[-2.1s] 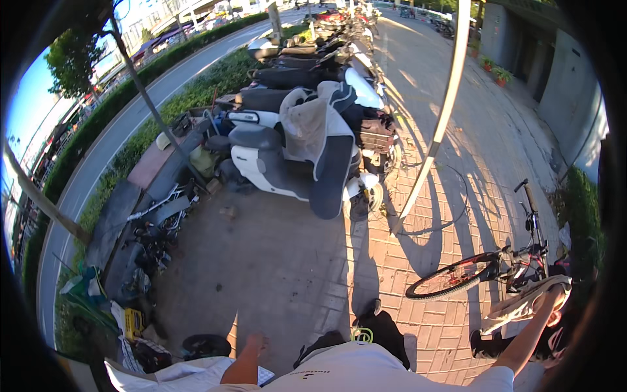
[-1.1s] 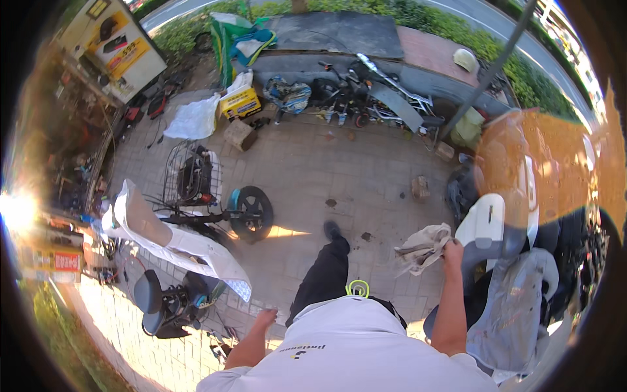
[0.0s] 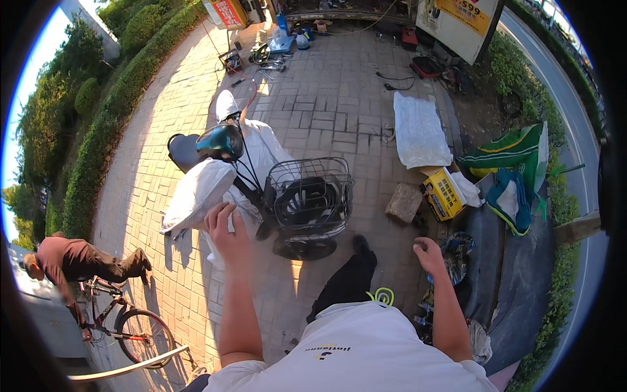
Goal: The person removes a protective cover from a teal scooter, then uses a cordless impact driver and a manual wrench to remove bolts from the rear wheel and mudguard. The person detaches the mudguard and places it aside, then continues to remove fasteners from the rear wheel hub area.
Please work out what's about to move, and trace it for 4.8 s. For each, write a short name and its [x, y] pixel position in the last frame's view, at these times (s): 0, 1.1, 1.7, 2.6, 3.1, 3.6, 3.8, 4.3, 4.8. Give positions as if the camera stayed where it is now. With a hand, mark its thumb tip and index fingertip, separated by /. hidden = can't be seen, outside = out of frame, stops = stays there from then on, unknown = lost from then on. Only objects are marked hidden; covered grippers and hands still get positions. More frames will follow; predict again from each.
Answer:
teal electric scooter: [250, 186] [249, 206] [234, 210] [188, 180] [169, 161] [166, 133] [160, 131] [147, 133] [143, 121]
white quilted scooter windshield cover: [225, 176] [212, 150] [192, 159] [166, 131] [148, 119] [144, 106] [140, 108] [125, 111] [127, 102]
left hand: [237, 215]/[233, 210] [206, 194]/[199, 199] [173, 217]/[171, 220] [123, 168]/[123, 171] [115, 146]/[115, 150] [115, 122]/[114, 124] [112, 120]/[111, 122] [114, 107]/[110, 111] [120, 103]/[115, 109]
right hand: [417, 247]/[419, 241] [219, 114]/[220, 118] [206, 120]/[211, 122] [174, 99]/[178, 101] [160, 88]/[164, 90] [148, 88]/[151, 90] [142, 93]/[145, 94] [134, 94]/[140, 95] [119, 107]/[121, 113]

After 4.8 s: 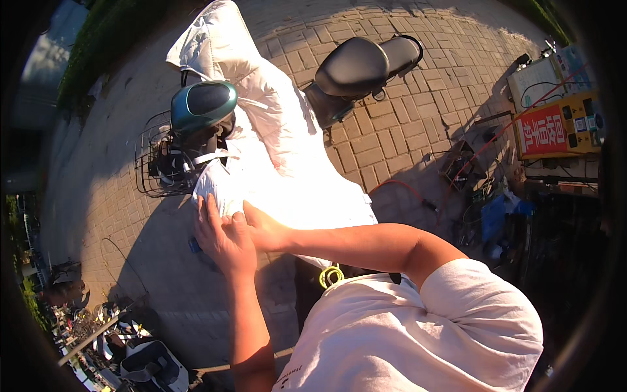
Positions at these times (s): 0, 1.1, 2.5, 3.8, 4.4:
teal electric scooter: [284, 113] [283, 116] [310, 135] stops
white quilted scooter windshield cover: [274, 147] [236, 152] [258, 220] stops
left hand: [237, 214]/[210, 198] [166, 205]/[144, 197] [236, 280]/[220, 287] [460, 327]/[460, 323] [338, 313]/[336, 314]
right hand: [227, 218]/[227, 208] [202, 188]/[196, 200] [433, 194]/[432, 197] [391, 273]/[337, 248] [328, 246]/[323, 239]

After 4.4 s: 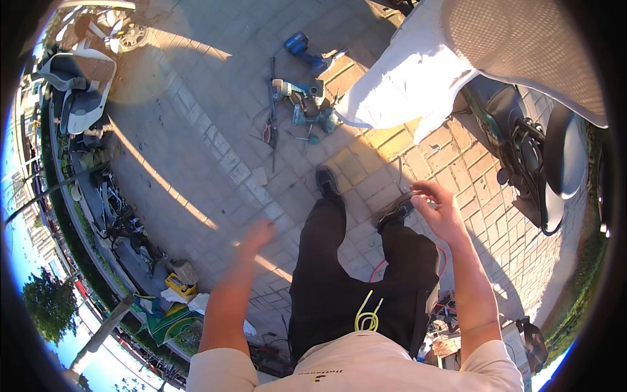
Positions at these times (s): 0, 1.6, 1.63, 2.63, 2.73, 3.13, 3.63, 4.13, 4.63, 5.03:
teal cordless impact driver: [292, 90] [328, 133] [331, 136] [368, 145] [368, 145] [371, 143] [297, 299] outside outside outside
short socket attachment with dark piece: hidden hidden hidden [301, 60] [299, 60] [298, 106] [253, 314] hidden hidden hidden
left hand: [277, 229]/[273, 225] [326, 144]/[327, 136] [331, 151]/[335, 143] [307, 68]/[300, 72] [310, 63]/[303, 68] [305, 111]/[302, 115] [256, 321]/[262, 318] outside outside outside
right hand: [416, 201]/[417, 188] [331, 138]/[330, 134] [334, 141]/[334, 136] [371, 148]/[377, 148] [371, 149]/[377, 148] [370, 146]/[376, 143] [344, 281]/[341, 263] outside outside outside

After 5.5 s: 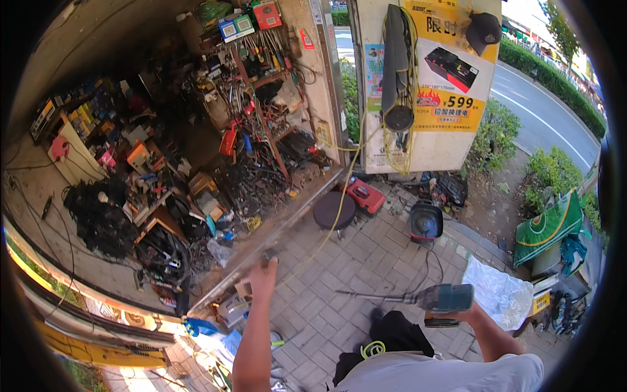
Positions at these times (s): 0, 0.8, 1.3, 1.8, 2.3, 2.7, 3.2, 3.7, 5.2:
teal cordless impact driver: [443, 300] [431, 223] [403, 257] outside outside hidden hidden hidden outside
left hand: [274, 259]/[269, 263] [269, 82]/[265, 80] [273, 92]/[269, 89] [413, 294]/[409, 291] unknown
right hand: [434, 317]/[433, 306] [422, 223]/[425, 224] [391, 252]/[405, 248] outside outside unknown

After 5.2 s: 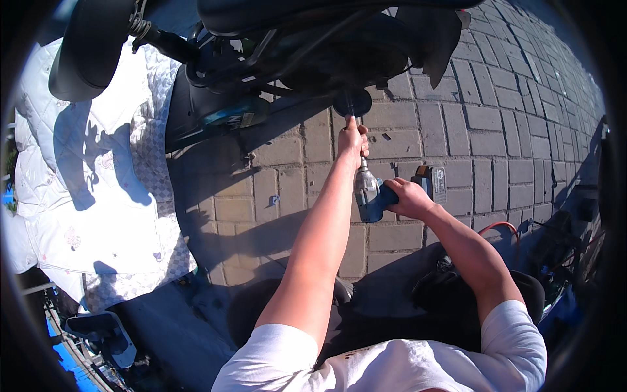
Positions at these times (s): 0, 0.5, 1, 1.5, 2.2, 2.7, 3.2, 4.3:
teal cordless impact driver: [377, 196] [374, 196] [377, 197] [379, 197] [374, 209] [338, 252] [374, 205] [389, 198]
round black hub cap: [352, 102] [352, 102] [352, 102] [353, 102] [346, 115] [273, 198] [268, 200] [268, 200]
left hand: [349, 114]/[364, 130] [348, 116]/[366, 130] [344, 112]/[358, 121] [335, 98]/[339, 98] [326, 114]/[331, 112] [261, 196]/[267, 196] [356, 114]/[362, 119] [359, 79]/[362, 83]
right hand: [387, 209]/[384, 183] [384, 211]/[384, 183] [389, 211]/[386, 181] [392, 209]/[388, 182] [386, 220]/[383, 191] [356, 257]/[343, 239] [386, 218]/[384, 192] [397, 208]/[396, 179]

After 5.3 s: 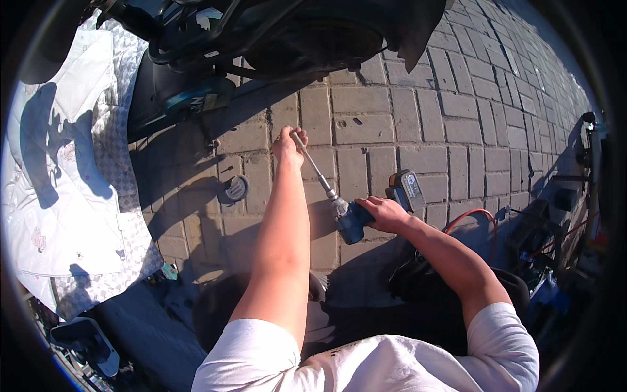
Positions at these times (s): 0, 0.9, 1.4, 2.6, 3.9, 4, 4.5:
teal cordless impact driver: [353, 218] [322, 184] [340, 192] [343, 174] [376, 206] [379, 203] [394, 197]
left hand: [289, 127]/[292, 129] [285, 103]/[296, 114] [318, 109]/[328, 118] [321, 94]/[331, 99] [289, 142]/[276, 139] [278, 144]/[258, 143] [225, 264]/[221, 262]
right hand: [368, 226]/[358, 201] [330, 194]/[325, 169] [349, 206]/[347, 181] [353, 183]/[351, 159] [390, 213]/[379, 191] [395, 212]/[382, 190] [396, 196]/[386, 179]

